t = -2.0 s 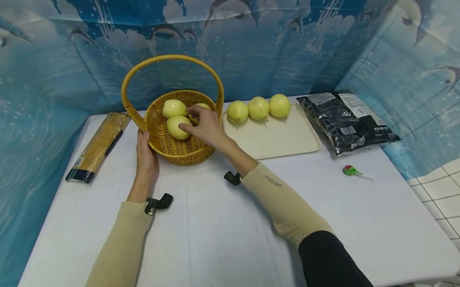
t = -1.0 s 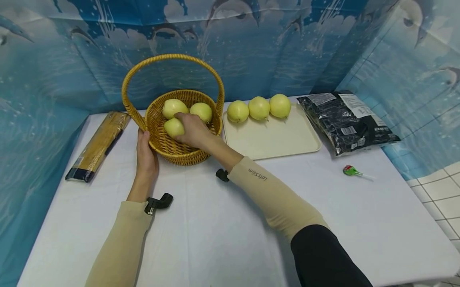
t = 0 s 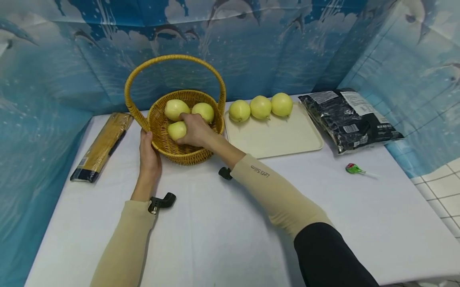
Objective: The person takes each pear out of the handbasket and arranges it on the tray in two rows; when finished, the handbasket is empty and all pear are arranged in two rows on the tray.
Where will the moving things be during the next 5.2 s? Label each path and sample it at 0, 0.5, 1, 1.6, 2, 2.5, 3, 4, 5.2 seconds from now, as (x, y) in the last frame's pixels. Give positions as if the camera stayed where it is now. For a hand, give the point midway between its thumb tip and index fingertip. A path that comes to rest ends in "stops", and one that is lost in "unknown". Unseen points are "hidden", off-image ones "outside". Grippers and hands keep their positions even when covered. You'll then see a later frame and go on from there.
yellow-green pear: (178, 131) (179, 129) (191, 126) (207, 124) (230, 125) (245, 133) (249, 141) (245, 143) (250, 141)
right hand: (184, 130) (183, 129) (195, 124) (213, 121) (236, 122) (250, 128) (256, 137) (250, 138) (256, 134)

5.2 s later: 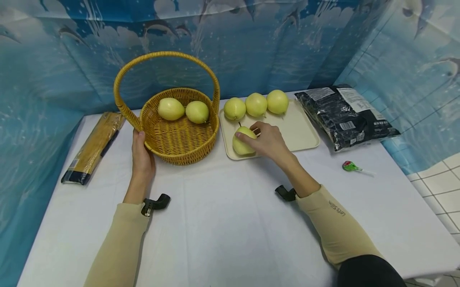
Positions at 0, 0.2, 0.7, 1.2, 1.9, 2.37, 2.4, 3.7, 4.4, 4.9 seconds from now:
right hand: (251, 133) (251, 130) (246, 124) (224, 121) (200, 114) (196, 107) (195, 107) (193, 112) stops

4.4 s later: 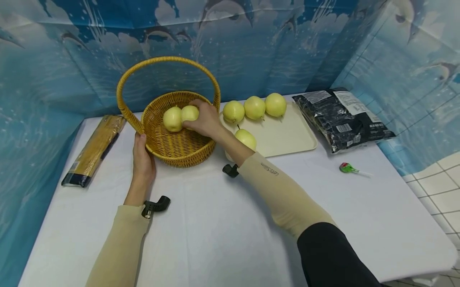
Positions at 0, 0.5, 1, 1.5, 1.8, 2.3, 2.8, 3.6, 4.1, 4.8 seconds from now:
yellow-green pear: (190, 116) (189, 119) (197, 123) (210, 126) (228, 125) (255, 122) (270, 126) (269, 134) stops
right hand: (193, 112) (191, 115) (199, 119) (213, 122) (231, 120) (259, 117) (274, 121) (273, 129) (278, 123) (270, 120)

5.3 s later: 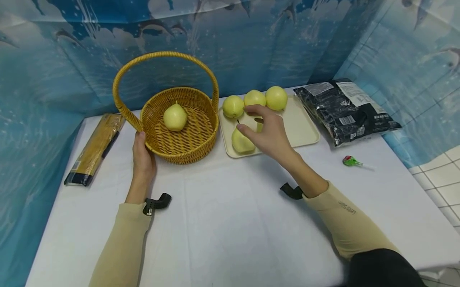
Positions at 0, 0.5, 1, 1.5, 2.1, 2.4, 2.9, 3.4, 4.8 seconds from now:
right hand: (248, 119) (219, 122) (200, 119) (190, 116) (186, 116) (185, 113) (182, 113) (180, 115) (180, 117)

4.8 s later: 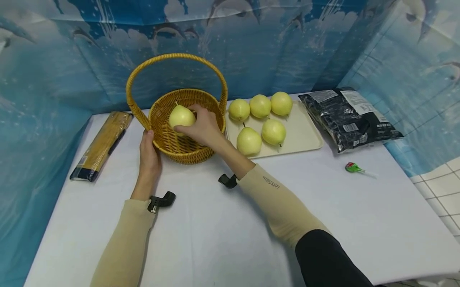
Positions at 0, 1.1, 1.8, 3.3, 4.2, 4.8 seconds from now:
yellow-green pear: (182, 120) (210, 123) (245, 120) (302, 120) (301, 130) (306, 130)
right hand: (189, 118) (215, 121) (251, 119) (308, 118) (308, 126) (312, 120)

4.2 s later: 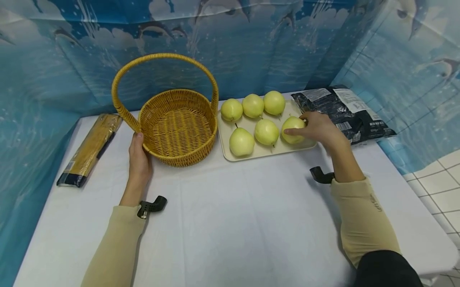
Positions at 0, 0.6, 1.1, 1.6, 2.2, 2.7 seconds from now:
right hand: (300, 125) (305, 120) (304, 123) (300, 124) (303, 103) (306, 113)

